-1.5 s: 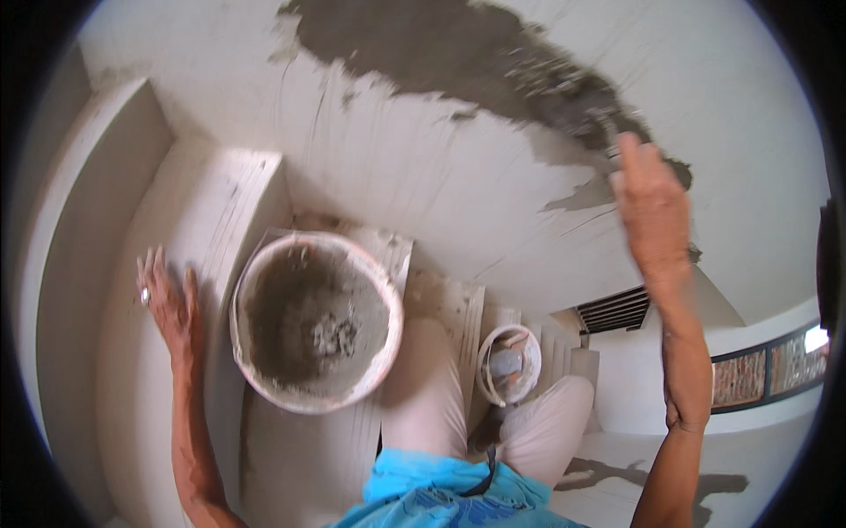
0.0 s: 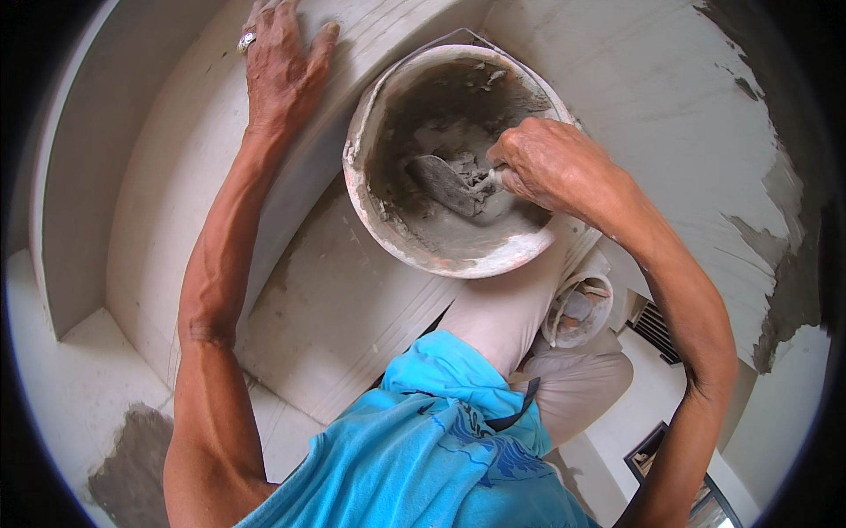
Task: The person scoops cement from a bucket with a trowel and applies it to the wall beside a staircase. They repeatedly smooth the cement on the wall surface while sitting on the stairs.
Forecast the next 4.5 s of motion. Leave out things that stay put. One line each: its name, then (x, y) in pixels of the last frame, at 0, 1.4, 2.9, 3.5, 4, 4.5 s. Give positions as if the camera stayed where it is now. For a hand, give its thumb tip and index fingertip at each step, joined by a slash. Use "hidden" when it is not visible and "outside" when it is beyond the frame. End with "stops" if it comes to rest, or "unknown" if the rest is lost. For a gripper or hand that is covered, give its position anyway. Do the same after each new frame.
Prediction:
pointed trowel with wooden handle: (457, 189) (523, 221) (748, 126) (733, 145) (756, 130) (774, 111)
left hand: (333, 29)/outside (319, 40)/(293, 1) stops
right hand: (520, 170)/(523, 172) (579, 284)/(586, 263) (718, 203)/(707, 156) (701, 220)/(689, 177) (734, 203)/(707, 154) (757, 204)/(732, 151)

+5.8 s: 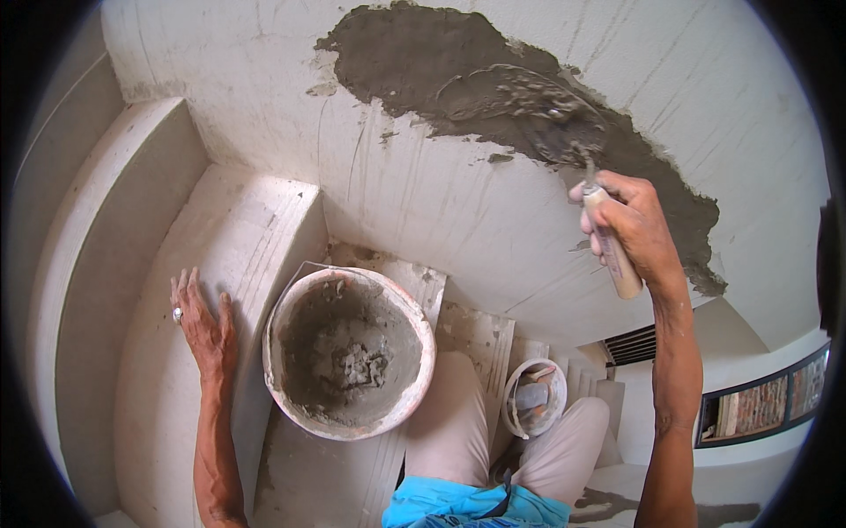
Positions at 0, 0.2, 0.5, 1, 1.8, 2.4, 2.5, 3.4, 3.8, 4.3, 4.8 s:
pointed trowel with wooden handle: (571, 133) (588, 138) (511, 131) (535, 140) (577, 140) (577, 141) (613, 149) (573, 134) (573, 158) (610, 168) (494, 127)
right hand: (599, 212)/(580, 205) (610, 230)/(590, 219) (544, 203)/(539, 213) (567, 221)/(550, 215) (598, 220)/(580, 209) (602, 223)/(583, 209) (621, 235)/(605, 220) (598, 219)/(583, 208) (596, 239)/(580, 228) (614, 249)/(596, 231) (539, 194)/(541, 202)

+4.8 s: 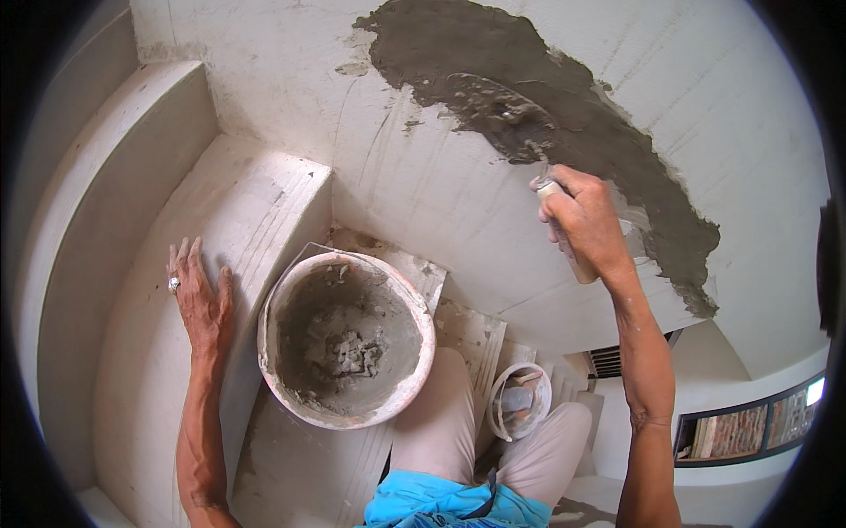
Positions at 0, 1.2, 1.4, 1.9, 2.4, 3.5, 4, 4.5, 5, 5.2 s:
pointed trowel with wooden handle: (517, 129) (549, 126) (604, 153) (605, 157) (579, 220) (599, 163) (573, 153) (573, 136) (534, 105) (575, 133)
right hand: (553, 199)/(553, 208) (566, 210)/(551, 200) (603, 231)/(587, 217) (614, 235)/(596, 220) (593, 293)/(593, 265) (583, 237)/(589, 223) (579, 240)/(583, 225) (588, 213)/(594, 207) (557, 187)/(563, 182) (583, 210)/(585, 204)

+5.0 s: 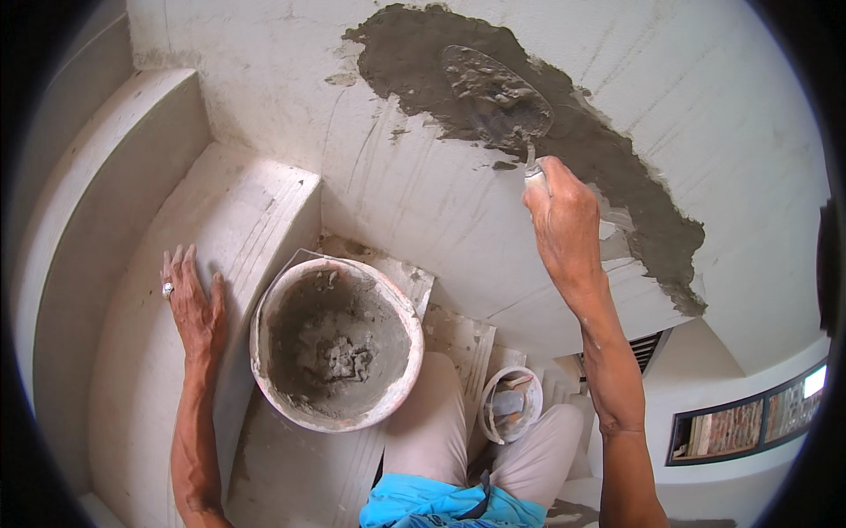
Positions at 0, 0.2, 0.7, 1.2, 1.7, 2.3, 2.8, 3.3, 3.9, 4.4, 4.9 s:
pointed trowel with wooden handle: (514, 114) (555, 139) (493, 107) (507, 128) (511, 166) (375, 309) (354, 357) (350, 379) (378, 325) (456, 179) (482, 141)
right hand: (537, 192)/(543, 187) (563, 213)/(565, 207) (509, 183)/(518, 181) (518, 205)/(527, 207) (519, 243)/(523, 240) (444, 304)/(434, 294) (402, 329)/(396, 327) (385, 345)/(376, 341) (437, 340)/(419, 311) (462, 259)/(453, 242) (490, 231)/(469, 210)

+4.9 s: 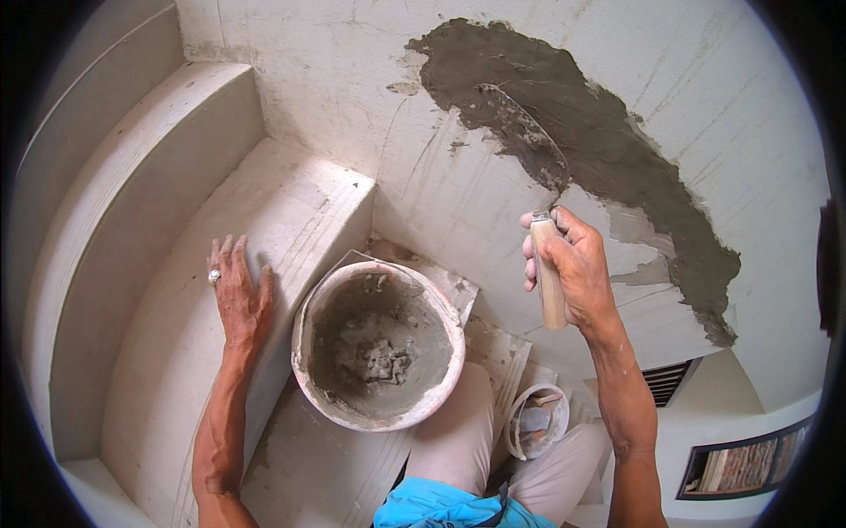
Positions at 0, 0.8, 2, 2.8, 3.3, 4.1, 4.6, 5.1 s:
pointed trowel with wooden handle: (542, 158) (511, 169) (486, 147) (504, 133) (526, 156) (526, 132) (512, 135) (521, 168)
right hand: (544, 247)/(525, 226) (511, 251)/(500, 239) (498, 223)/(476, 211) (498, 209)/(486, 202) (518, 230)/(501, 219) (523, 207)/(503, 196) (510, 211)/(491, 201) (518, 239)/(504, 230)

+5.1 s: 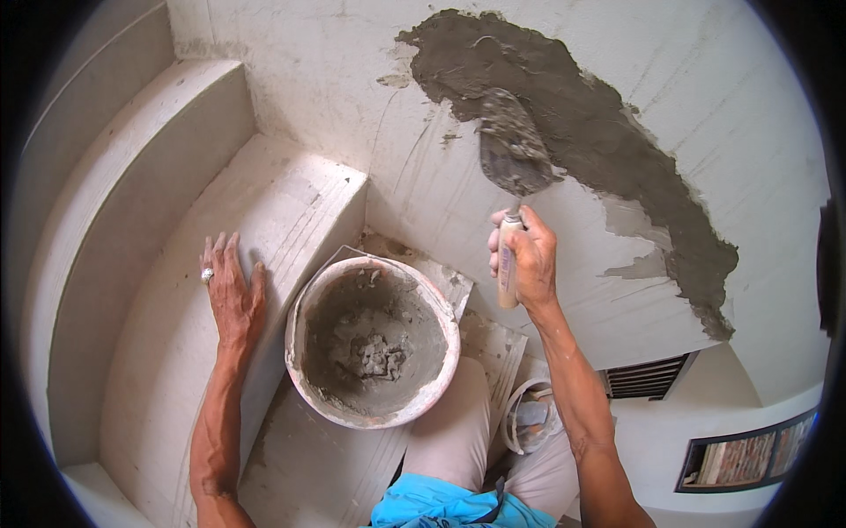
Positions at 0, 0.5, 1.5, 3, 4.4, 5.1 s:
pointed trowel with wooden handle: (516, 161) (502, 135) (487, 138) (543, 148) (533, 147) (531, 156)
right hand: (513, 233)/(498, 223) (498, 204)/(485, 198) (479, 207)/(469, 203) (509, 210)/(498, 199) (503, 212)/(492, 204) (501, 225)/(487, 214)

